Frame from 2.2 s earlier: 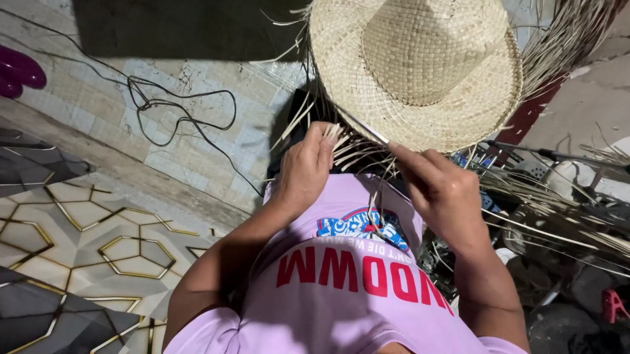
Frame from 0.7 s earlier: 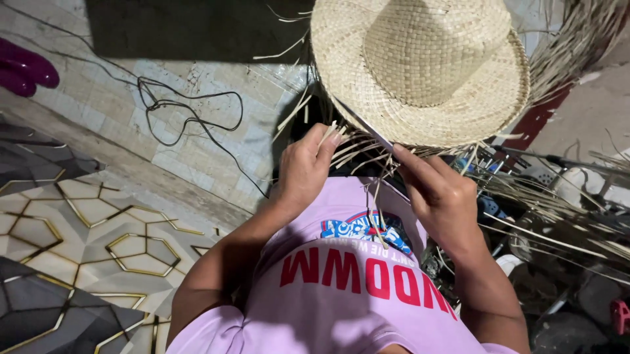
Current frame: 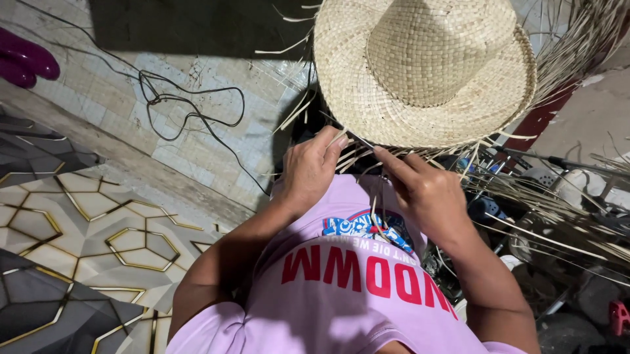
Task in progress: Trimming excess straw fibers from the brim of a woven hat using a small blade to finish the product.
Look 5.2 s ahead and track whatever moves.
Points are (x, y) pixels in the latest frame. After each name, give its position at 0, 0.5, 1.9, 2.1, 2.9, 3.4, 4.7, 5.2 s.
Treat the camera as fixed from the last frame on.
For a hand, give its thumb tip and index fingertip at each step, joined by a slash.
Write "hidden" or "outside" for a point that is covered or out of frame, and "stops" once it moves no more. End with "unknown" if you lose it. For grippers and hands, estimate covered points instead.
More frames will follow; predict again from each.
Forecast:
small knife with purple handle: (362, 142) (367, 146) (486, 166) (501, 98) (457, 145) (442, 131) (433, 136) (410, 164)
right hand: (391, 171)/(375, 153) (398, 178)/(379, 157) (479, 165)/(474, 154) (475, 128)/(476, 123) (447, 162)/(441, 151) (422, 158)/(431, 155) (416, 161)/(424, 156) (406, 176)/(414, 146)

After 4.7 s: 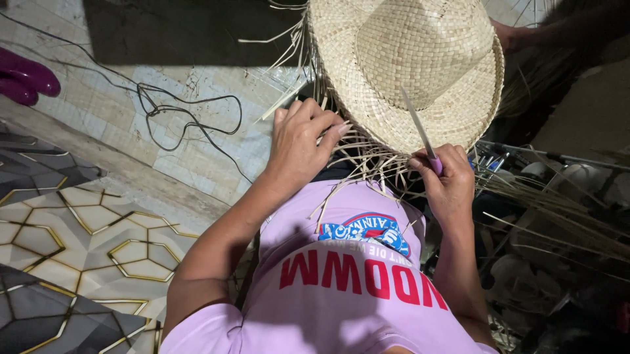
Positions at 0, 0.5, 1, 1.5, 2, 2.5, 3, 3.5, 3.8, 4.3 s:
small knife with purple handle: (423, 136) (399, 166) (360, 147) (349, 144) (355, 145) (402, 118) (417, 106) (406, 111) (400, 112) (388, 118)
left hand: (346, 131)/(340, 127) (337, 140)/(334, 142) (331, 145)/(332, 148) (329, 143)/(332, 151) (331, 143)/(335, 148) (310, 119)/(317, 120) (348, 130)/(345, 120) (346, 129)/(344, 119) (348, 129)/(344, 112) (347, 141)/(341, 138)
right hand: (408, 161)/(416, 156) (396, 177)/(402, 148) (395, 170)/(375, 158) (384, 167)/(363, 153) (389, 174)/(369, 154) (426, 161)/(425, 141) (428, 142)/(436, 123) (413, 143)/(425, 123) (408, 145)/(418, 124) (396, 151)/(406, 131)

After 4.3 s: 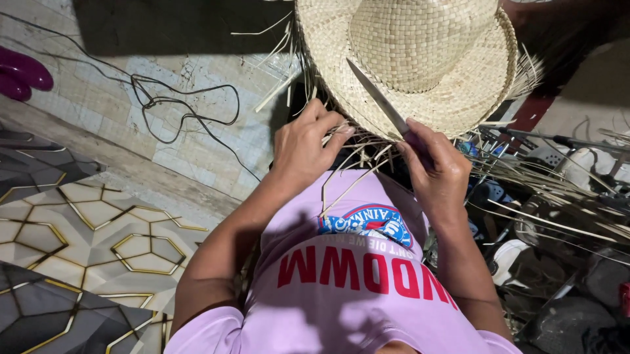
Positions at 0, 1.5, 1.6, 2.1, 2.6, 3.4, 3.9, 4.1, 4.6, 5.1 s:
small knife with purple handle: (388, 108) (365, 145) (356, 143) (351, 143) (374, 142) (349, 151) (401, 120) (405, 112) (386, 139) (376, 142)
left hand: (346, 133)/(340, 130) (340, 144)/(341, 156) (342, 144)/(342, 154) (346, 149)/(347, 155) (338, 143)/(340, 152) (336, 149)/(345, 157) (343, 126)/(346, 127) (355, 130)/(356, 136) (355, 143)/(352, 152) (351, 147)/(349, 152)
right hand: (396, 142)/(406, 122) (400, 166)/(381, 155) (389, 163)/(370, 152) (385, 163)/(366, 149) (408, 169)/(391, 154) (382, 175)/(372, 159) (425, 151)/(430, 136) (427, 144)/(432, 129) (415, 160)/(409, 150) (411, 160)/(395, 152)

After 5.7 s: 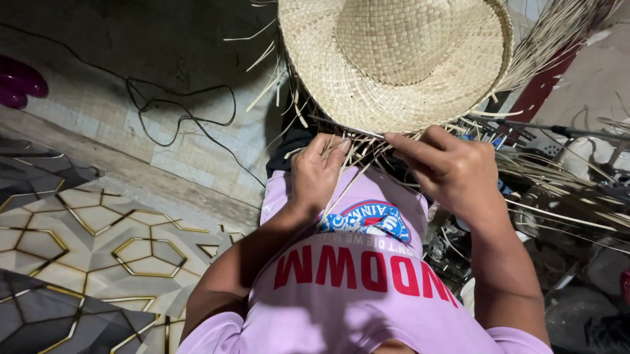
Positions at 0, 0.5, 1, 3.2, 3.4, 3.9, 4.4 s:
woven straw hat: (396, 47) (399, 51) (400, 53) (405, 31) (403, 34) (399, 35) (401, 29)
small knife with purple handle: (369, 134) (365, 138) (359, 141) (471, 112) (466, 114) (420, 115) (539, 69)
left hand: (345, 146)/(344, 146) (345, 146)/(347, 147) (345, 152)/(349, 151) outside (310, 63)/(317, 74) (336, 108)/(332, 113) (340, 114)/(334, 121)
right hand: (403, 154)/(389, 144) (403, 151)/(381, 145) (395, 155)/(376, 145) (468, 128)/(458, 108) (456, 129)/(453, 114) (413, 129)/(414, 126) (486, 101)/(497, 87)

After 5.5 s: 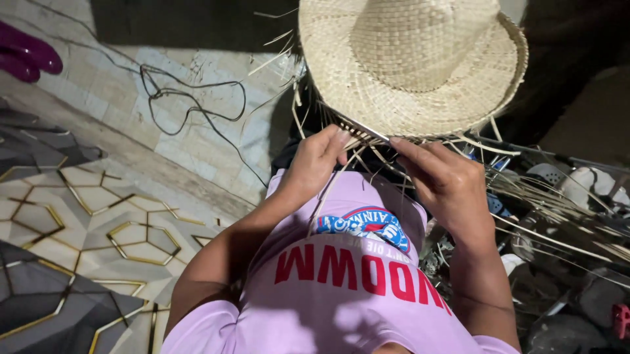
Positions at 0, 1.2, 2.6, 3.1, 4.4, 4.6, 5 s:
woven straw hat: (412, 51) (408, 55) (410, 60) (411, 64) (406, 68) (403, 72) (408, 55)
small knife with purple handle: (369, 132) (346, 130) (357, 135) (358, 142) (467, 142) (465, 142) (467, 159)
left hand: (344, 133)/(347, 155) (336, 147)/(338, 156) (345, 153)/(350, 158) (350, 154)/(357, 162) outside outside (301, 42)/outside
right hand: (404, 162)/(394, 147) (392, 164)/(374, 146) (398, 168)/(381, 148) (400, 165)/(382, 154) (462, 156)/(471, 140) (459, 151)/(461, 134) (455, 153)/(452, 149)

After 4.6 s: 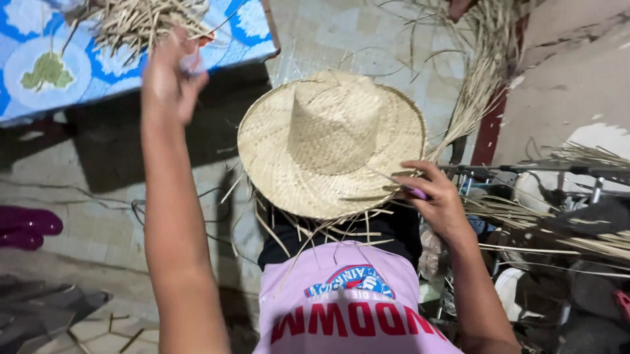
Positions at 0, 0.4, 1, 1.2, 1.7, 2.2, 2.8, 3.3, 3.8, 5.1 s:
woven straw hat: (332, 143) (333, 127) (347, 97) (345, 104) (337, 134) (333, 137) (336, 134) (333, 138) (336, 134) (328, 143)
small knife with purple handle: (402, 185) (411, 196) (380, 223) (378, 225) (396, 202) (404, 187) (400, 189) (384, 195) (376, 195) (311, 217)
left hand: (166, 34)/(180, 40) (245, 140)/(232, 99) (235, 129)/(221, 92) (238, 129)/(225, 94) (238, 142)/(233, 127) (265, 181)/(260, 177) (301, 197)/(298, 199) (297, 208)/(307, 216) (268, 222)/(266, 239) (287, 217)/(291, 227)
right hand: (401, 192)/(395, 180) (400, 193)/(395, 191) (395, 216)/(386, 201) (391, 214)/(384, 204) (386, 209)/(383, 201) (382, 204)/(383, 203) (375, 205)/(378, 203) (369, 207)/(369, 205) (367, 205)/(367, 202) (342, 232)/(325, 225)

